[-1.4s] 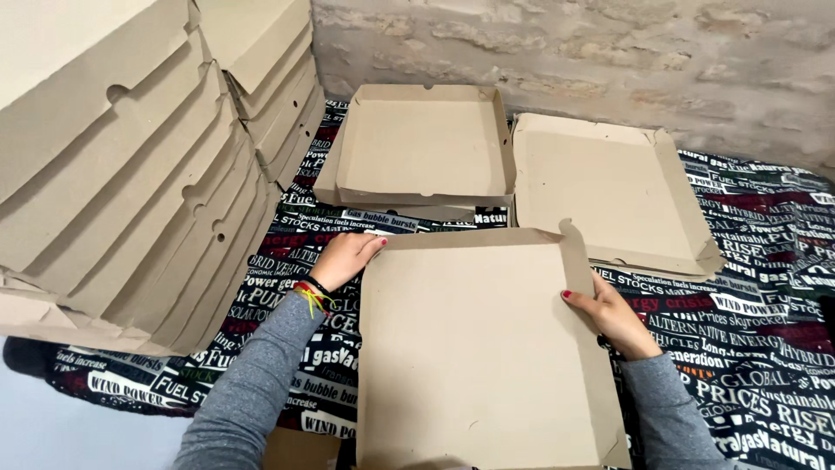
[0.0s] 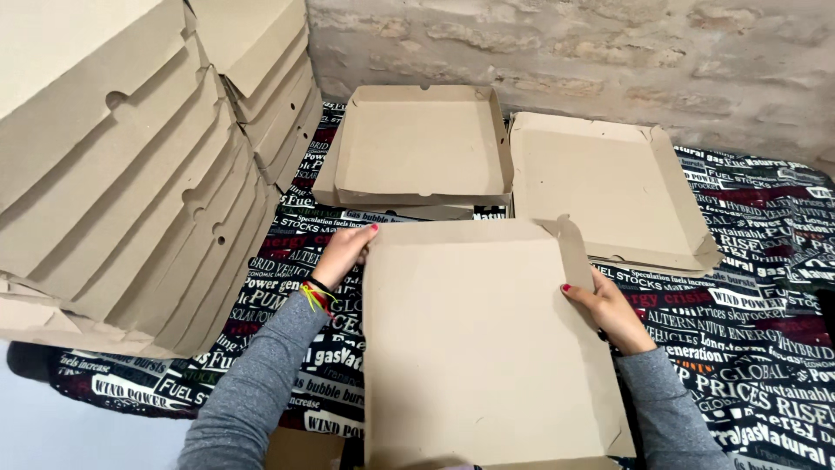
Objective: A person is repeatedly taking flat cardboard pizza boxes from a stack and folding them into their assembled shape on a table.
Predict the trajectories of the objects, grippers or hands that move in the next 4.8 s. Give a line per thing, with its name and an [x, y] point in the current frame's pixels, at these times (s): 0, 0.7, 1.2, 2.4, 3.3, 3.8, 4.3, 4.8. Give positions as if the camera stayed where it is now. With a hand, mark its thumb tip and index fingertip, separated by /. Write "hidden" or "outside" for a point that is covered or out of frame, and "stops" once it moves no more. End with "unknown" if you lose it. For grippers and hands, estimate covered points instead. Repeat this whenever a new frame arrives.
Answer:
unfolded cardboard pizza box half: [483, 342] [539, 241] [521, 228] [623, 172] [613, 194] [603, 193] stops
left hand: [377, 228]/[383, 233] [398, 254]/[407, 231] [377, 222]/[388, 220] [383, 227]/[400, 215] [398, 243]/[409, 235] [411, 255]/[418, 245] [427, 213]/[433, 192] [429, 216]/[433, 212]
right hand: [562, 288]/[563, 273] [636, 258]/[650, 247] [591, 262]/[611, 250] [653, 262]/[682, 249] [633, 266]/[647, 258] [615, 257]/[603, 266] [587, 260]/[590, 251] [571, 259]/[574, 247]

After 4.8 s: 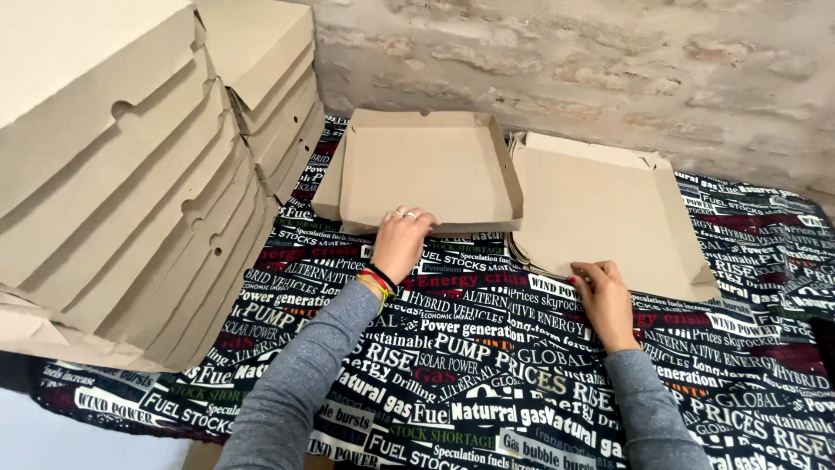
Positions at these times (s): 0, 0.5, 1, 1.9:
folded cardboard pizza box tray: [428, 171] [452, 252] [433, 348] [428, 347]
left hand: [429, 230]/[434, 226] [500, 350]/[515, 315] [490, 313]/[501, 258] [529, 273]/[529, 271]
right hand: [568, 277]/[571, 266] [575, 263]/[573, 249] [552, 268]/[539, 267] [547, 275]/[536, 260]

